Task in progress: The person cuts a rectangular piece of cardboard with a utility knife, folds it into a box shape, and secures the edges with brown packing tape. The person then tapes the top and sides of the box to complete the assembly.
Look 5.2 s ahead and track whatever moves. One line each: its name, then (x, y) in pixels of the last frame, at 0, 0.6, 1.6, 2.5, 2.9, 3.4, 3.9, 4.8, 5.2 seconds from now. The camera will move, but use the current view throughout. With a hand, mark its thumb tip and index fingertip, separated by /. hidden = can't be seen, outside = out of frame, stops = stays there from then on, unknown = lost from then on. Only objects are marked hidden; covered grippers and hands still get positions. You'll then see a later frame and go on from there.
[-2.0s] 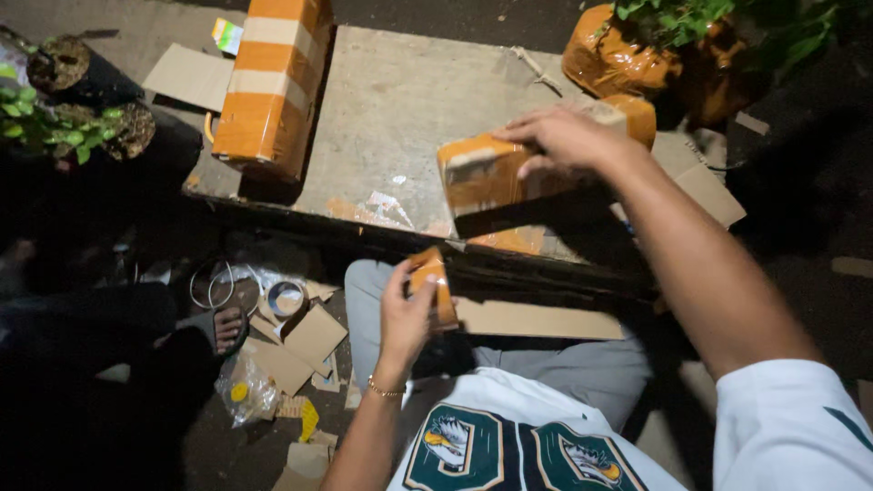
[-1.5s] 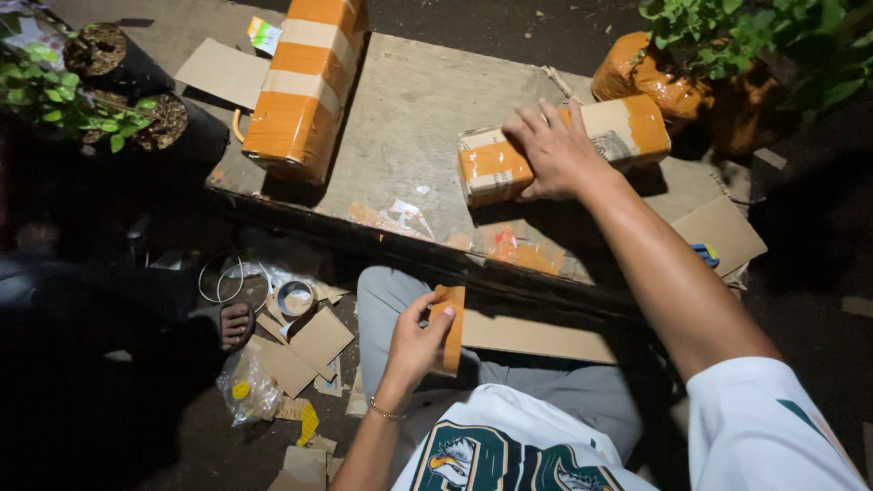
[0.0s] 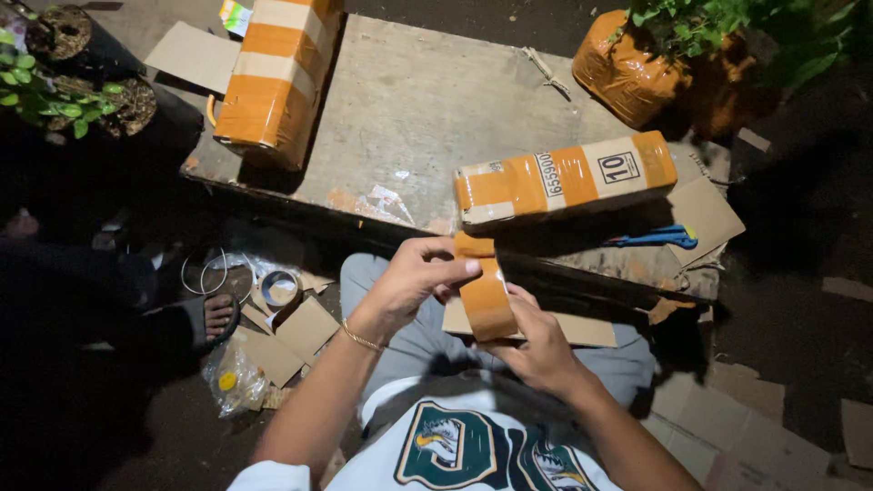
roll of orange-brown packing tape: (486, 297) (505, 231) (416, 353) (512, 229) (511, 224) (510, 228) (504, 217) stops
left hand: (474, 264)/(479, 264) (503, 159)/(494, 157) (417, 331)/(411, 314) (502, 142)/(492, 142) (495, 151)/(486, 151) (495, 167)/(487, 167) (477, 140)/(463, 126) (487, 246)/(449, 164) (501, 203)/(459, 152)
right hand: (476, 348)/(485, 301) (493, 276)/(510, 235) (489, 250)/(446, 180) (509, 247)/(501, 233) (501, 199)/(492, 199) (501, 199)/(494, 198) (510, 200)/(499, 191) (524, 176)/(499, 184) (524, 200)/(500, 213)

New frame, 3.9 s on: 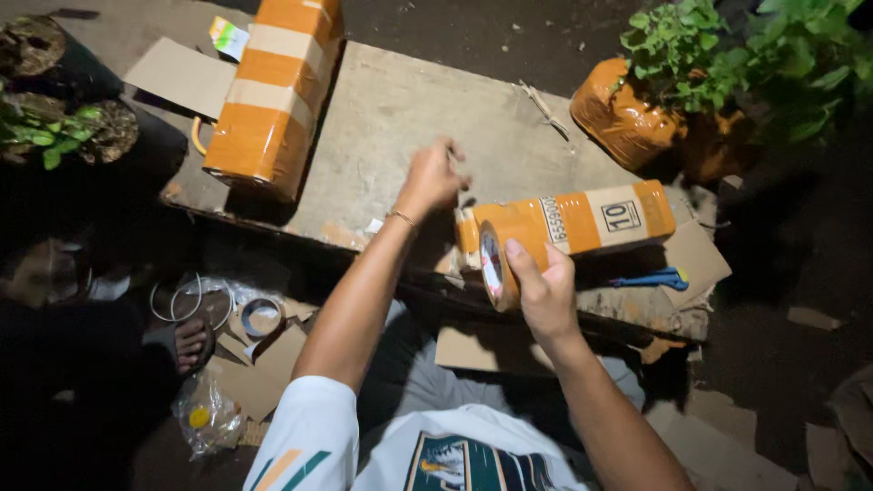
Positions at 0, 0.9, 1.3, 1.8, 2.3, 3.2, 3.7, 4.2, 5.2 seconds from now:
narrow cardboard box with orange tape and printed 10: (566, 225) (566, 225) (567, 225) (568, 227) (569, 230) (571, 232) (560, 217) (560, 213) (555, 199)
roll of orange-brown packing tape: (507, 262) (505, 258) (506, 264) (515, 326) (496, 340) (512, 307) (504, 268) (514, 299) (507, 277)
left hand: (473, 174)/(458, 158) (483, 282)/(448, 200) (497, 240)/(458, 188) (509, 249)/(461, 192) (517, 258)/(457, 197) (506, 224)/(472, 204) (467, 257)/(465, 178) (498, 252)/(457, 190) (478, 221)/(458, 188)
right hand: (515, 246)/(502, 235) (530, 223)/(502, 227) (530, 248)/(503, 256) (516, 305)/(504, 323) (507, 317)/(492, 324) (514, 273)/(500, 291) (508, 229)/(489, 240) (522, 279)/(510, 282) (512, 255)/(503, 248)

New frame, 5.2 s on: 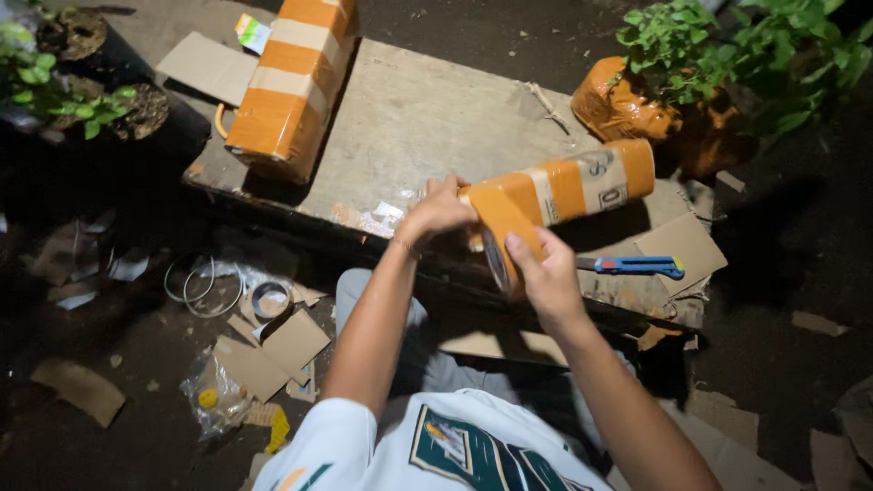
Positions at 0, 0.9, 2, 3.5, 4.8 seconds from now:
narrow cardboard box with orange tape and printed 10: (557, 191) (535, 214) (537, 192) (536, 213) (528, 190)
roll of orange-brown packing tape: (507, 259) (492, 318) (482, 247) (495, 328) (479, 239)
left hand: (482, 213)/(464, 182) (478, 250)/(448, 207) (463, 201)/(492, 172) (496, 263)/(479, 216) (484, 232)/(438, 178)
right hand: (512, 237)/(504, 233) (492, 295)/(483, 310) (484, 221)/(473, 226) (507, 311)/(498, 317) (490, 217)/(477, 217)

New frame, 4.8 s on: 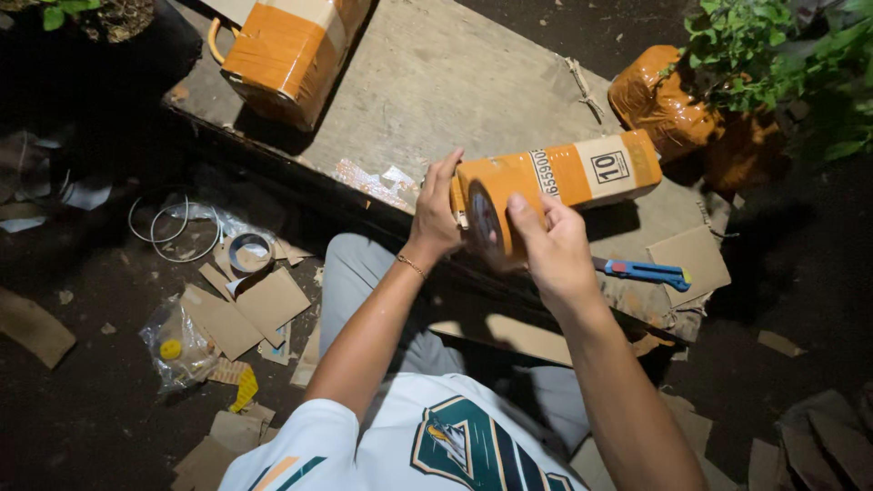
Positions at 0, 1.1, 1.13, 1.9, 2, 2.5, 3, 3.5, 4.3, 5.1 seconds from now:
narrow cardboard box with orange tape and printed 10: (557, 176) (560, 177) (561, 179) (552, 182) (552, 182) (552, 182) (552, 182) (552, 175) (655, 138) (623, 161)
roll of orange-brown packing tape: (499, 222) (484, 285) (482, 285) (487, 308) (490, 305) (500, 308) (505, 302) (434, 308) (360, 134) (360, 134)
blue utility knife: (636, 271) (636, 271) (636, 271) (628, 272) (627, 272) (680, 240) (660, 279) hidden hidden (722, 271)
left hand: (497, 213)/(458, 147) (485, 228)/(519, 219) (483, 231)/(516, 218) (482, 270)/(491, 264) (485, 270)/(497, 268) (500, 270)/(502, 276) (503, 273)/(499, 283) (447, 284)/(452, 284) (560, 251)/(546, 135) (589, 227)/(549, 149)
right hand: (517, 200)/(500, 198) (487, 271)/(476, 275) (487, 271)/(476, 276) (609, 270)/(620, 247) (614, 275)/(619, 259) (581, 265)/(545, 234) (587, 252)/(583, 218) (482, 200)/(459, 152) (661, 98)/(772, 104) (708, 113)/(686, 78)

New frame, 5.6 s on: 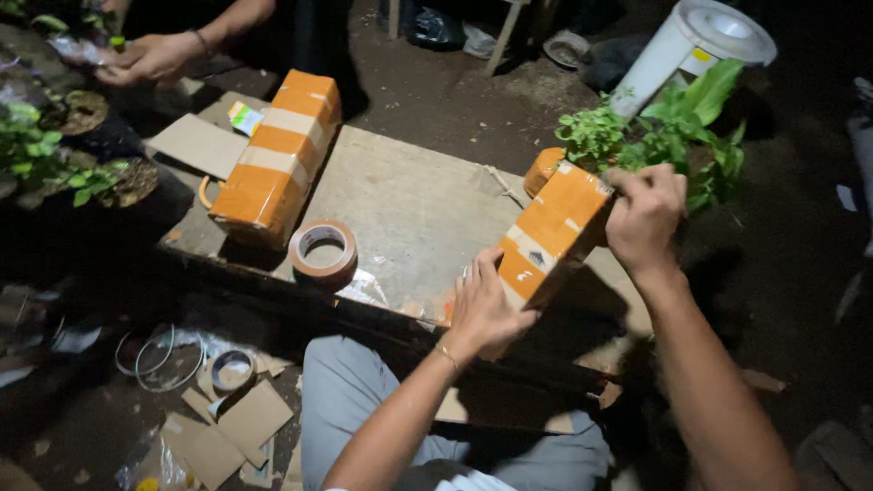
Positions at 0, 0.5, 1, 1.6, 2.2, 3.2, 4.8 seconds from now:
narrow cardboard box with orange tape and printed 10: (546, 248) (541, 285) (520, 315) (510, 358) (377, 315) (478, 222) (365, 225)
blue utility knife: (603, 318) (603, 318) (603, 318) (603, 318) (603, 318) (603, 318) (563, 334)
left hand: (532, 316)/(495, 251) (551, 344)/(495, 236) (527, 365)/(484, 271) (512, 448)/(488, 362) (310, 373)/(285, 345) (464, 304)/(445, 249) (378, 204)/(288, 208)
right hand: (616, 199)/(609, 178) (590, 270)/(586, 199) (607, 339)/(546, 265) (560, 418)/(561, 341) (467, 340)/(410, 343) (480, 291)/(503, 241) (564, 345)/(572, 338)

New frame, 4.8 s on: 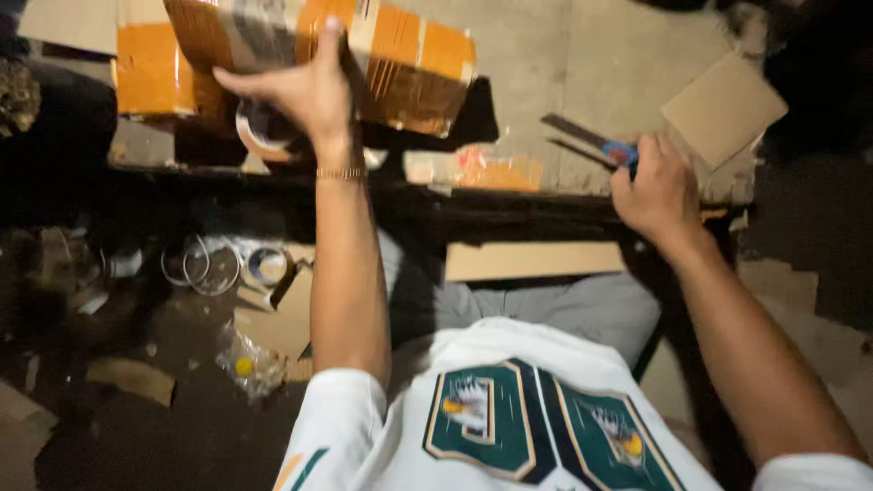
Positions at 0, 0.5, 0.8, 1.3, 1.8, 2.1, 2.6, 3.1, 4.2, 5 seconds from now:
narrow cardboard box with orange tape and printed 10: (327, 61) (375, 56) (407, 52) (468, 46) (461, 40) stops
blue utility knife: (621, 153) (652, 228) (643, 285) (716, 275) outside (804, 183) (669, 138) (685, 99) (641, 124) (650, 200)
long rectangular cardboard strip: (535, 261) (535, 261) (545, 261) (577, 265) (743, 134) (745, 102) (732, 91) (738, 82) (761, 62) (746, 149)
right hand: (622, 164)/(634, 153) (636, 227)/(628, 211) (620, 284)/(598, 261) (682, 260)/(680, 246) (852, 166)/(872, 138) (750, 166)/(759, 131) (618, 151)/(620, 156) (614, 127)/(625, 121) (603, 169)/(613, 152) (574, 190)/(586, 191)

